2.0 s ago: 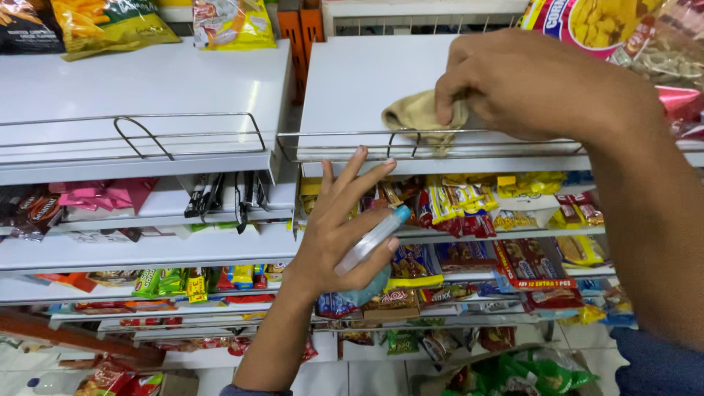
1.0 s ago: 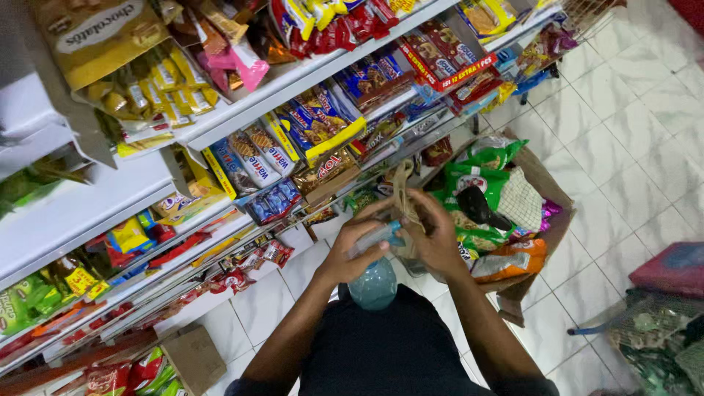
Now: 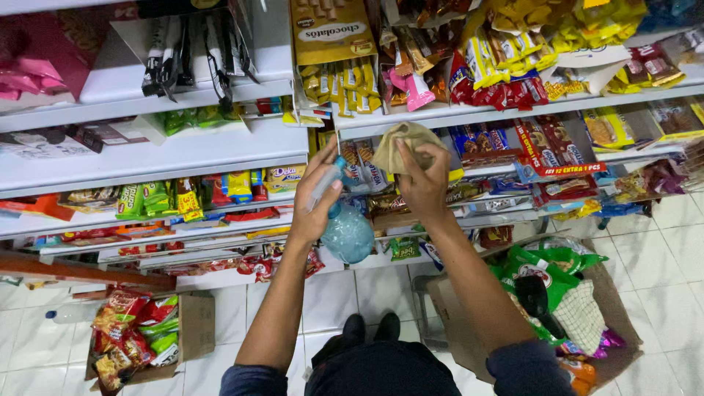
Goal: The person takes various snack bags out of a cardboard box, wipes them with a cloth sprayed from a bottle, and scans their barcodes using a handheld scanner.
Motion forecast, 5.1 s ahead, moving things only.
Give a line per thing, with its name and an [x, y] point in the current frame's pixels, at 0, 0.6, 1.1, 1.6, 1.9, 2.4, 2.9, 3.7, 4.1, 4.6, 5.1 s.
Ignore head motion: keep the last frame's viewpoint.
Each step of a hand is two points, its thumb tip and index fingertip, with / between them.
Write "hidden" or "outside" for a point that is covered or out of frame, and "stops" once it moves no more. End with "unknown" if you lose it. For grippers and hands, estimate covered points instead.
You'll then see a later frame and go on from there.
tan cleaning cloth: [405, 147] [430, 144] [427, 144] [518, 144] [557, 141] [590, 142] [664, 137] outside outside outside [691, 146]
blue spray bottle: [344, 223] [340, 222] [380, 202] [449, 188] [499, 186] [556, 180] [605, 181] [639, 184] [686, 192] [683, 192] [633, 199]
left hand: [341, 183]/[347, 172] [339, 184]/[348, 178] [396, 190]/[390, 178] [464, 182]/[465, 165] [512, 183]/[516, 166] [568, 180]/[571, 163] [622, 180]/[624, 164] [692, 177]/[692, 165] outside outside [675, 186]/[677, 172]
right hand: [409, 162]/[398, 142] [417, 157]/[405, 140] [418, 159]/[409, 137] [508, 157]/[500, 137] [547, 160]/[544, 133] [579, 165]/[582, 135] [656, 146]/[667, 127] [700, 150]/outside outside outside [673, 157]/outside

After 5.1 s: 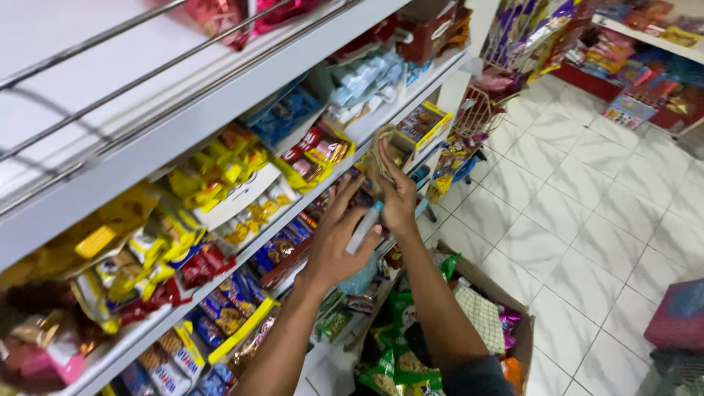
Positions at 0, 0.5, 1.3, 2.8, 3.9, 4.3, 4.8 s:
tan cleaning cloth: [381, 160] [296, 241] outside outside [366, 301] [373, 300] [376, 300]
blue spray bottle: [360, 264] [237, 395] outside outside [336, 387] [341, 339] [343, 305]
left hand: [378, 228]/[371, 213] [284, 314]/[277, 299] outside outside [341, 346]/[338, 340] [353, 317]/[345, 309] [381, 308]/[376, 289]
right hand: [379, 175]/[381, 144] [305, 245]/[301, 213] outside outside [379, 323]/[379, 311] [379, 327]/[380, 313] [388, 312]/[390, 295]

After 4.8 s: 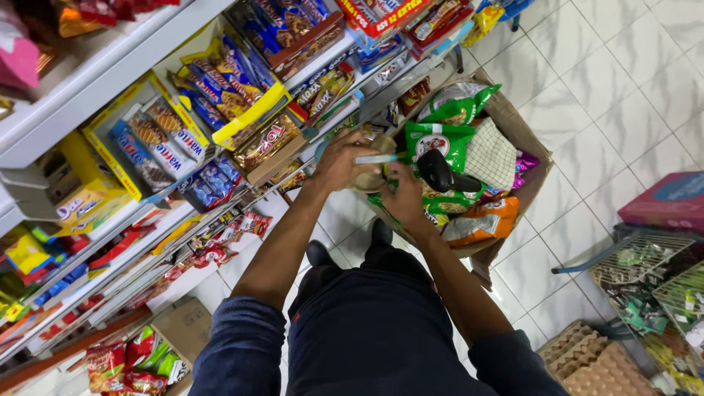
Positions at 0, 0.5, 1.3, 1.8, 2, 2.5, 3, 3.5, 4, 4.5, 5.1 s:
blue spray bottle: [336, 156] [359, 159] [346, 157] stops
white checkered cloth: [491, 154] [491, 154] [491, 154] [511, 153] [475, 167] [446, 214] [462, 211] [440, 206] [436, 208] [452, 216] [432, 193]
green Dua Kelinci peanut bag: [438, 156] [438, 156] [438, 156] [438, 156] [438, 156] [438, 156] [438, 156] [438, 156] [411, 158] [407, 163] [420, 164]
black handheld barcode scanner: [439, 172] [439, 172] [439, 172] [439, 172] [439, 172] [439, 172] [424, 174] [442, 177] [461, 176] [461, 176] hidden
left hand: [377, 175]/[377, 153] [370, 173]/[366, 155] [468, 186]/[470, 181] [492, 185]/[485, 157] [465, 181]/[468, 177] [464, 216]/[454, 214] [430, 171]/[420, 151] [443, 185]/[447, 164] [407, 206]/[430, 179] [397, 175]/[407, 154] [411, 188]/[416, 173]
right hand: [383, 183]/[390, 165] [380, 178]/[387, 169] [484, 173]/[499, 156] [504, 177]/[516, 178] [466, 205]/[489, 166] [453, 222]/[461, 191] [472, 208]/[482, 197] [453, 205]/[459, 202] [448, 206]/[449, 204] [465, 217]/[468, 209] [414, 212]/[454, 187]

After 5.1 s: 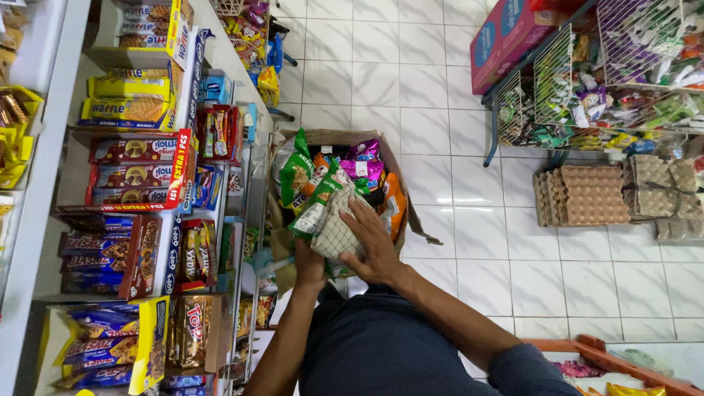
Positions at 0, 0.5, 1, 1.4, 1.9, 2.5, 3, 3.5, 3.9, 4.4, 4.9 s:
white checkered cloth: [340, 225] [353, 212] [350, 207] [344, 218] [376, 201] [376, 208] [337, 207] [335, 218] [369, 221] [363, 206] [334, 246]
green Dua Kelinci peanut bag: [319, 207] [321, 215] [308, 241] [320, 205] [342, 227] [323, 232] [304, 223] [290, 220] [292, 229] [256, 244] [256, 262]
left hand: [328, 233]/[322, 217] [336, 246]/[319, 210] [326, 258]/[323, 226] [326, 227]/[317, 205] [367, 269]/[346, 213] [309, 232]/[317, 224] [325, 231]/[318, 213] [294, 221]/[284, 205] [289, 224]/[293, 211] [262, 249]/[257, 241] [260, 271]/[254, 264]
right hand: [341, 254]/[344, 213] [348, 235]/[359, 194] [348, 223]/[354, 183] [346, 235]/[352, 198] [360, 224]/[363, 197] [371, 219]/[368, 195] [327, 242]/[320, 203] [333, 253]/[322, 224] [363, 212]/[356, 190] [362, 199]/[359, 181] [347, 210]/[339, 184]

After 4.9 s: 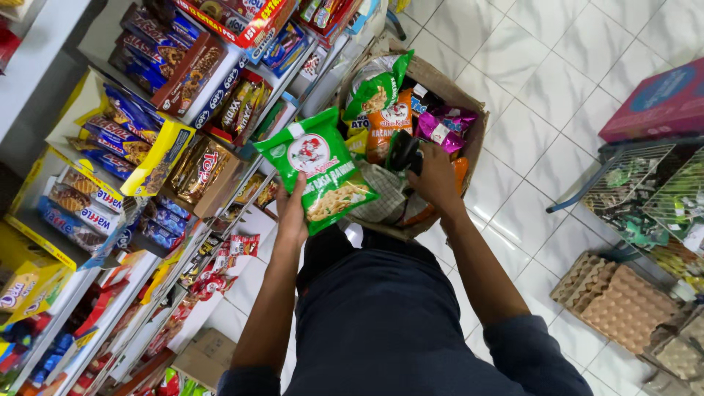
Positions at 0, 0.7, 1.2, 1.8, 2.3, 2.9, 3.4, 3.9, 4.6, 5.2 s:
green Dua Kelinci peanut bag: [317, 171] [365, 164] [393, 140] [363, 130] [366, 125] [358, 129] [325, 143] [12, 150] hidden hidden
black handheld barcode scanner: [404, 152] [428, 150] [434, 150] [432, 176] [416, 184] [437, 163] [409, 125] [258, 129] hidden hidden
left hand: [301, 175]/[300, 165] [344, 162]/[347, 151] [375, 164]/[369, 149] [361, 148]/[359, 133] [358, 145]/[356, 132] [368, 163]/[355, 143] [297, 178]/[272, 149] [63, 218]/[32, 167] unknown
right hand: [409, 174]/[420, 145] [416, 172]/[413, 160] [403, 184]/[417, 150] [416, 194]/[415, 188] [404, 206]/[402, 197] [407, 183]/[414, 159] [370, 157]/[375, 126] [216, 180]/[232, 150] unknown

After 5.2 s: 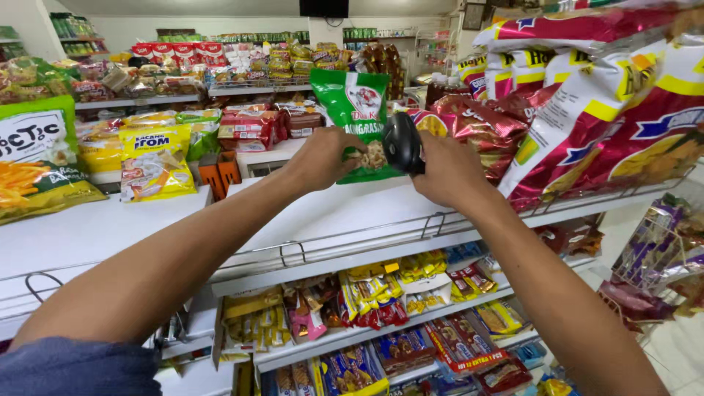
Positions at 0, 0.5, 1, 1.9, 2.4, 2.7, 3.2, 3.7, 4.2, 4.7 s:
black handheld barcode scanner: [404, 143] [393, 160] [392, 175] [445, 179] outside outside outside outside outside outside
left hand: [356, 163]/[363, 149] [359, 154]/[362, 145] [350, 164]/[350, 155] [408, 199]/[402, 185] outside outside outside outside outside outside
right hand: [419, 174]/[422, 148] [414, 179]/[409, 160] [412, 193]/[407, 178] [471, 211]/[459, 172] outside outside outside outside outside outside

